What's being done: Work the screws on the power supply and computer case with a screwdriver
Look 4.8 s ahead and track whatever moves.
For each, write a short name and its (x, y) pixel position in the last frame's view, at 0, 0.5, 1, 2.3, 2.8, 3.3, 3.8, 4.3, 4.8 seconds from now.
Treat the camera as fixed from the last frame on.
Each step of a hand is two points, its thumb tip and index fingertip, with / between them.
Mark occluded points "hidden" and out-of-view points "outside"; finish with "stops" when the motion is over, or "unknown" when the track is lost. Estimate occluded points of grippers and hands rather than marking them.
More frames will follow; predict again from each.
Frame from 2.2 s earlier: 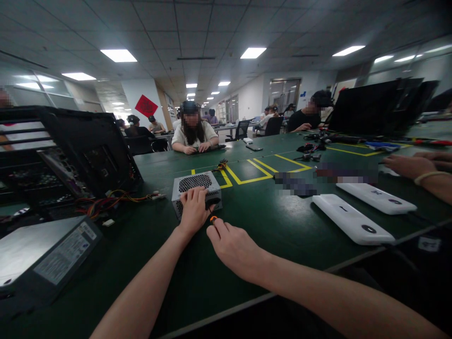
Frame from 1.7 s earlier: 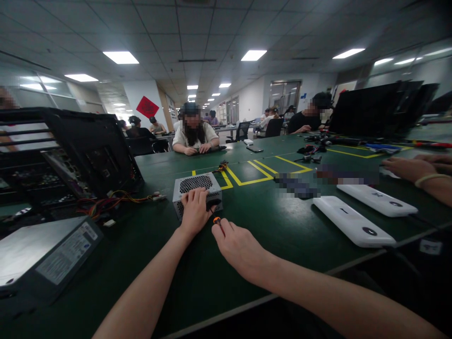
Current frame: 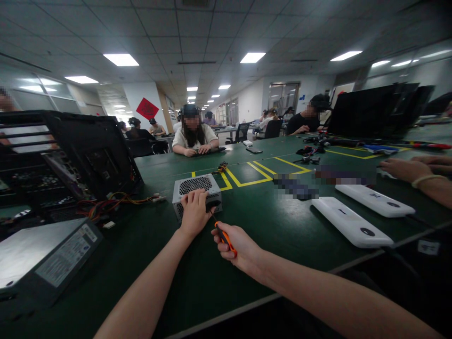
orange and black screwdriver: (226, 239) (224, 241) (232, 234) (228, 236) (227, 239) (227, 240) (229, 235) (244, 232) (244, 233)
right hand: (218, 224)/(216, 232) (221, 224)/(214, 234) (220, 222)/(225, 226) (216, 222)/(220, 228) (215, 223)/(217, 230) (219, 222)/(216, 230) (223, 218)/(217, 230) (235, 217)/(231, 226) (230, 222)/(234, 224)

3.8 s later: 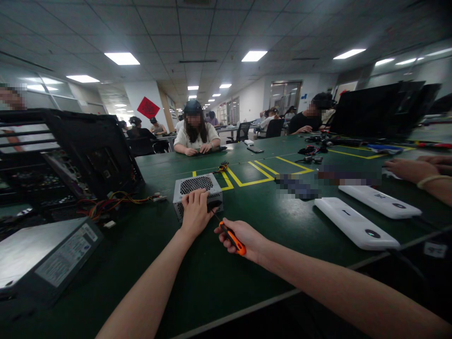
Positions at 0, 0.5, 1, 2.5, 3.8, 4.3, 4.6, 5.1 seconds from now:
orange and black screwdriver: (230, 235) (246, 233) (246, 234) (232, 216) (247, 233) (236, 205) (230, 203) (242, 205)
left hand: (214, 206)/(210, 193) (214, 206)/(210, 193) (215, 206)/(210, 194) (216, 205)/(209, 193) (216, 206)/(213, 190) (176, 194)/(169, 191) (178, 197)/(182, 197) (211, 210)/(215, 204)
right hand: (224, 219)/(218, 230) (236, 218)/(233, 227) (232, 222)/(235, 224) (241, 231)/(228, 219) (233, 222)/(234, 227) (225, 188)/(225, 195) (219, 185)/(219, 195) (239, 204)/(239, 199)

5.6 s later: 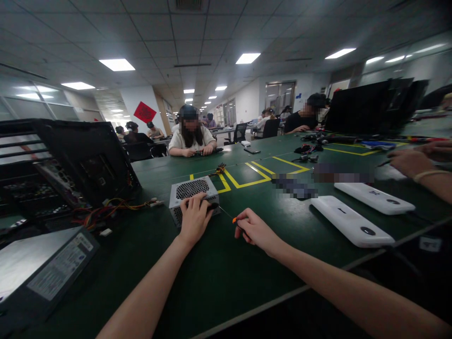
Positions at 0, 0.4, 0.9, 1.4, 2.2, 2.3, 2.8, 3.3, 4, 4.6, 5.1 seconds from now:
orange and black screwdriver: (237, 221) (239, 220) (230, 233) (239, 238) (237, 236) (237, 237) (238, 233) (238, 232) (238, 235) (238, 232) (239, 231)
left hand: (210, 210)/(210, 206) (210, 209)/(211, 206) (210, 209)/(211, 205) (210, 210)/(211, 207) (216, 220)/(219, 213) (216, 219)/(219, 212) (215, 217)/(218, 211) (216, 216)/(219, 211) (212, 208)/(213, 205) (215, 211)/(216, 204) (218, 215)/(220, 210)
right hand: (238, 221)/(237, 222) (237, 225)/(238, 220) (226, 236)/(224, 228) (235, 250)/(230, 237) (235, 242)/(233, 238) (233, 243)/(232, 236) (233, 237)/(230, 228) (233, 237)/(230, 227) (236, 239)/(233, 236) (230, 239)/(228, 227) (233, 237)/(230, 228)

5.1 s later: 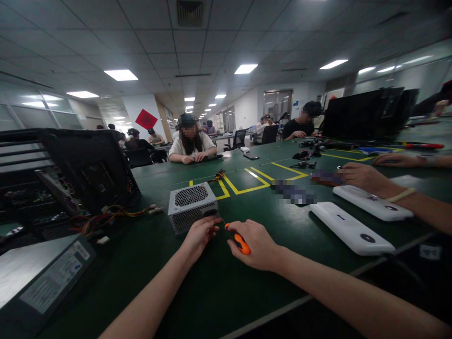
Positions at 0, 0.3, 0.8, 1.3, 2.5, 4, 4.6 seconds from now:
orange and black screwdriver: (237, 239) (238, 239) (238, 238) (238, 240) (233, 244) (222, 247) (222, 246)
left hand: (216, 223)/(219, 218) (216, 223)/(219, 217) (218, 221)/(221, 215) (218, 223)/(221, 215) (218, 224)/(221, 217) (214, 226)/(216, 218) (207, 221)/(214, 217)
right hand: (232, 245)/(228, 236) (231, 246)/(230, 237) (231, 243)/(229, 234) (233, 244)/(228, 234) (229, 246)/(224, 239) (219, 252)/(218, 246) (216, 253)/(216, 244)

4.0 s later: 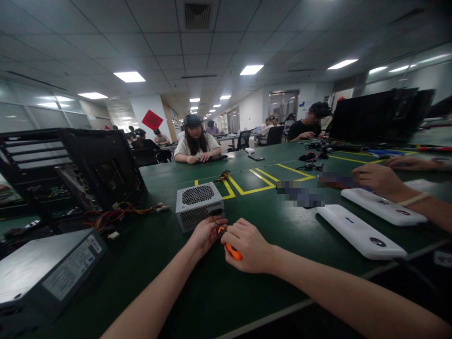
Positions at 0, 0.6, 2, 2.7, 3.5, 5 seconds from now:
orange and black screwdriver: (229, 245) (229, 244) (230, 245) (231, 243) (232, 242) (190, 191)
small gray power supply with honeycomb fan grille: (199, 205) (199, 205) (199, 205) (199, 205) (199, 205) (157, 219)
left hand: (220, 225)/(222, 218) (214, 219)/(220, 216) (214, 219)/(220, 216) (213, 218)/(220, 216) (212, 215)/(219, 216) (158, 241)/(156, 243)
right hand: (226, 250)/(225, 244) (224, 250)/(223, 242) (225, 252)/(224, 243) (230, 252)/(225, 244) (232, 251)/(227, 244) (183, 193)/(188, 190)

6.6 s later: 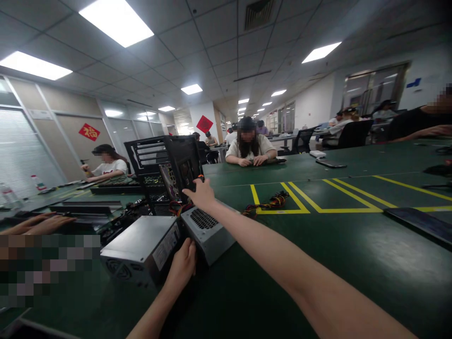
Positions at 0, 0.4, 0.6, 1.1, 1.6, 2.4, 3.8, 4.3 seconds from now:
orange and black screwdriver: (200, 179) (192, 178) (201, 174) (225, 172) (268, 168) (324, 171) (352, 195) (374, 212)
small gray power supply with honeycomb fan grille: (210, 231) (210, 231) (210, 231) (207, 227) (207, 224) (205, 204) (197, 198) (197, 198)
black computer case: (167, 176) (167, 170) (176, 165) (200, 166) (239, 165) (290, 160) (309, 164) (322, 172)
left hand: (197, 243)/(196, 252) (155, 191)/(148, 186) (189, 192)/(180, 183) (246, 218)/(243, 209) (244, 216)/(245, 210) (230, 193)/(232, 192) unknown
right hand: (185, 189)/(195, 183) (180, 191)/(188, 182) (195, 180)/(197, 177) (219, 174)/(218, 172) (259, 174)/(258, 172) (312, 178)/(305, 169) (335, 203)/(325, 185) (351, 217)/(340, 192)

